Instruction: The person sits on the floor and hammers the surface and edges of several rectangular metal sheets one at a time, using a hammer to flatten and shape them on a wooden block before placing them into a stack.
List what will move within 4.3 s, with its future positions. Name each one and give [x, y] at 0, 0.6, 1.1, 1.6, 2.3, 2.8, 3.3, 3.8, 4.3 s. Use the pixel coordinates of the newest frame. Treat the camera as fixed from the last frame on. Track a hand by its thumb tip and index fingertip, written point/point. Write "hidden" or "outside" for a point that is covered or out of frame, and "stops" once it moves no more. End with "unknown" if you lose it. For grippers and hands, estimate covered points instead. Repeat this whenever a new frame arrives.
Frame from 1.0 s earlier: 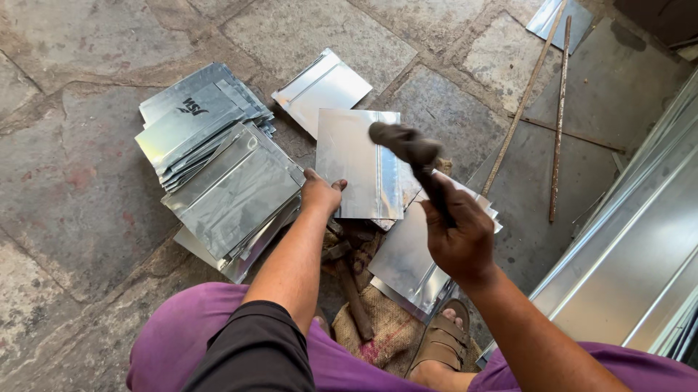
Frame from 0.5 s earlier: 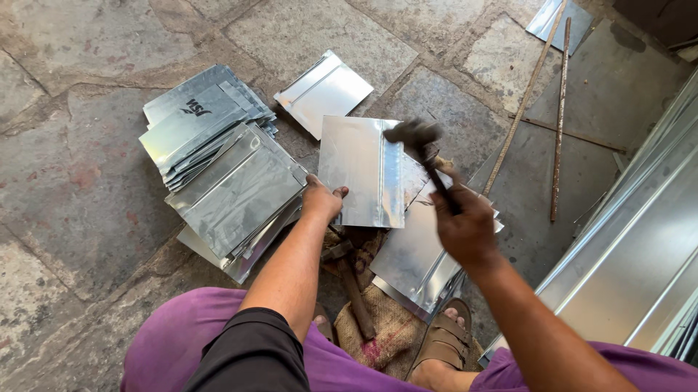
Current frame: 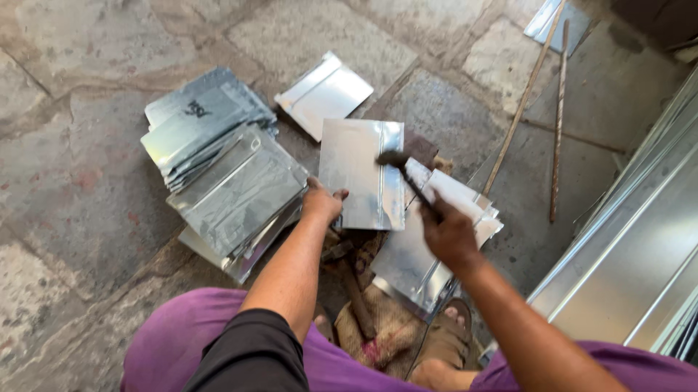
ball-peen hammer with dark handle: [411, 182] [410, 174] [401, 194] [411, 180] [406, 172] [403, 175] [407, 167] [424, 153] [409, 161]
shiny rectangular metal sheet with ridge: [362, 174] [362, 178] [361, 184] [360, 188] [359, 193] [358, 195] [355, 198] stops
left hand: [345, 191]/[304, 177] [344, 195]/[306, 180] [342, 199]/[307, 188] [340, 204]/[301, 188] [339, 207]/[301, 191] [338, 209]/[302, 193] [336, 212]/[301, 197] stops
right hand: [422, 211]/[429, 188] [422, 203]/[428, 183] [414, 209]/[418, 191] [419, 201]/[424, 179] [416, 195]/[419, 182] [415, 189]/[420, 169] [416, 184]/[419, 168] [423, 175]/[431, 155] [415, 183]/[420, 163]

